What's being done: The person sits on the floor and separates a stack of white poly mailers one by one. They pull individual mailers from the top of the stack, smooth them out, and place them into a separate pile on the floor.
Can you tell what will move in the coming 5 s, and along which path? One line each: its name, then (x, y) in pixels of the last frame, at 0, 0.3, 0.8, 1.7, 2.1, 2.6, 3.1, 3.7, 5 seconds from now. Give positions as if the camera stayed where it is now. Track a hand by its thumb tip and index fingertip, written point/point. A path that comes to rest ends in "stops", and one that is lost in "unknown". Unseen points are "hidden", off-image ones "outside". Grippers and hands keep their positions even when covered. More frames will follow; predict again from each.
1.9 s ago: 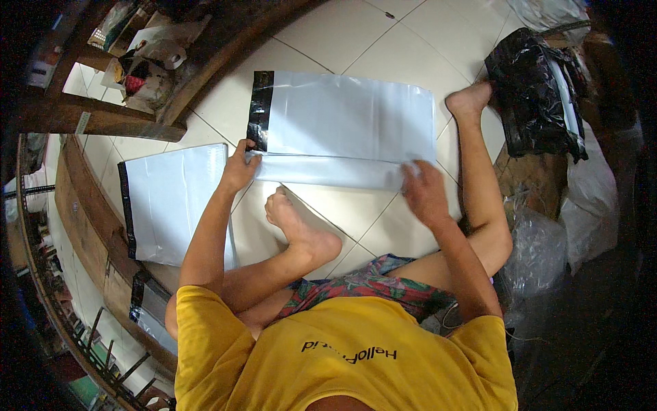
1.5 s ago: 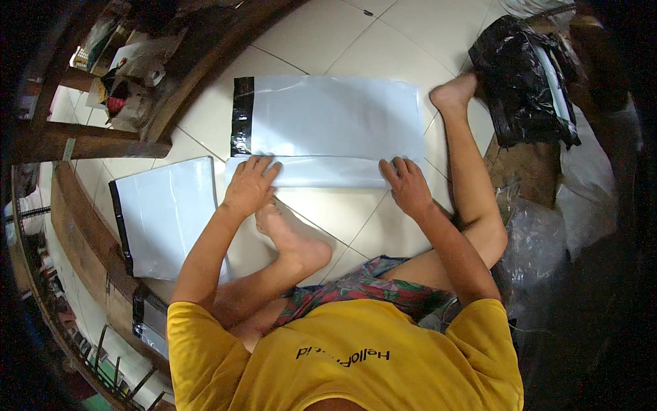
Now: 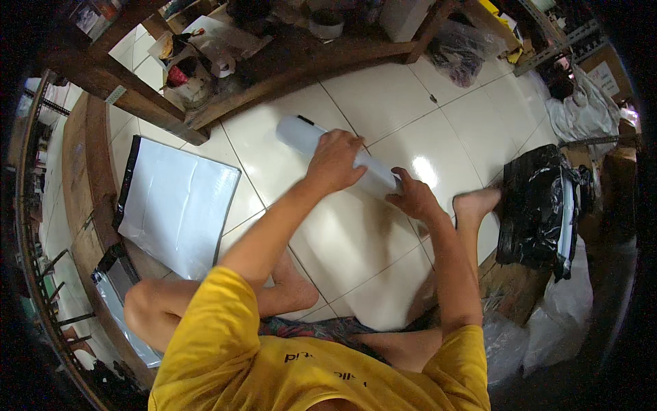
stack of white poly mailers: (357, 164) (350, 209) (414, 133) (442, 186) (423, 196) (404, 213) (407, 238) (424, 212) (411, 235)
left hand: (356, 167)/(351, 146) (353, 191)/(343, 192) (381, 233)/(347, 156) (361, 225)/(345, 182) (365, 234)/(338, 188) (359, 233)/(343, 191) (365, 239)/(341, 196) (366, 243)/(344, 195) (361, 243)/(354, 199)
right hand: (387, 201)/(392, 179) (370, 218)/(356, 224) (330, 242)/(371, 186) (350, 227)/(380, 187) (469, 351)/(524, 177) (263, 163)/(369, 72) (323, 177)/(405, 33) (323, 225)/(398, 62) (357, 171)/(415, 13)

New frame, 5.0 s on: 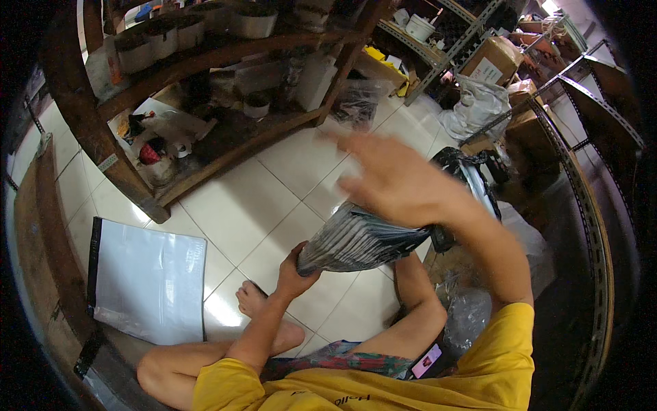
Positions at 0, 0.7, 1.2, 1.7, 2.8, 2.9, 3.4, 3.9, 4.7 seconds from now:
stack of white poly mailers: (359, 234) (364, 232) (367, 227) (368, 233) (365, 227) (366, 230) (358, 220) (365, 223) (367, 223)
left hand: (323, 272)/(304, 242) (327, 274)/(300, 242) (330, 274)/(303, 242) (326, 276)/(304, 244) (329, 274)/(295, 241) (330, 275)/(296, 241) (329, 272)/(290, 240) (331, 273)/(296, 239) (332, 273)/(300, 239)
right hand: (344, 164)/(340, 110) (356, 142)/(348, 94) (416, 153)/(401, 116) (388, 184)/(391, 170) (400, 200)/(378, 173) (405, 207)/(375, 182) (384, 186)/(373, 155) (391, 188)/(383, 156) (396, 172)/(396, 157)

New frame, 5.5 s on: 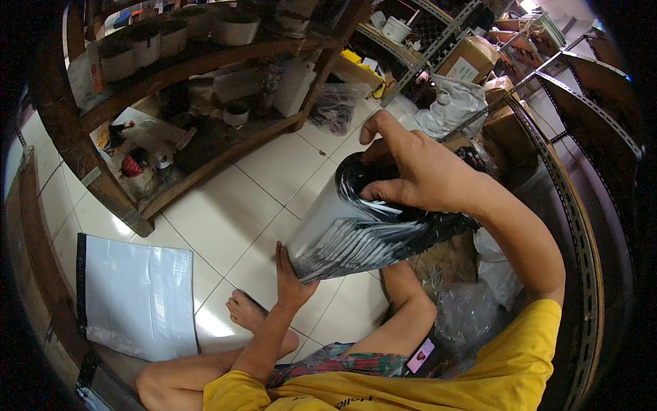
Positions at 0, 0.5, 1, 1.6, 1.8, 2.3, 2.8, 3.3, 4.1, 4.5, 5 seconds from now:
right hand: (380, 193)/(372, 153) (376, 197)/(341, 172) (386, 188)/(372, 161) (391, 189)/(383, 153) (380, 180)/(371, 147) (382, 163)/(379, 146) (400, 193)/(395, 178) (384, 193)/(355, 170) (389, 191)/(370, 163) (380, 173)/(360, 145) (389, 175)/(382, 141)

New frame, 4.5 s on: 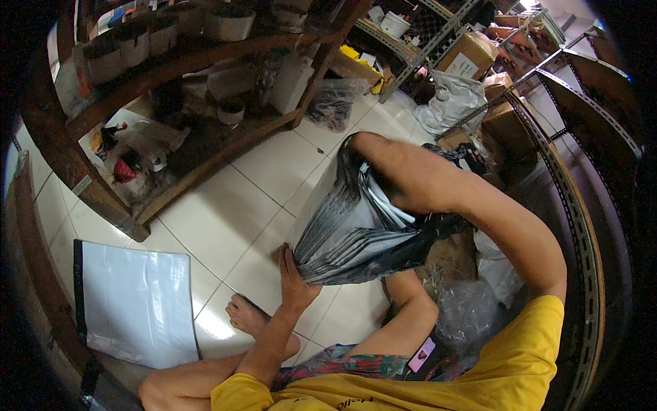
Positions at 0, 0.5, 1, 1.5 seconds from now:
right hand: (381, 175)/(360, 145) (391, 176)/(383, 140) (390, 168)/(386, 147) (401, 185)/(391, 172)

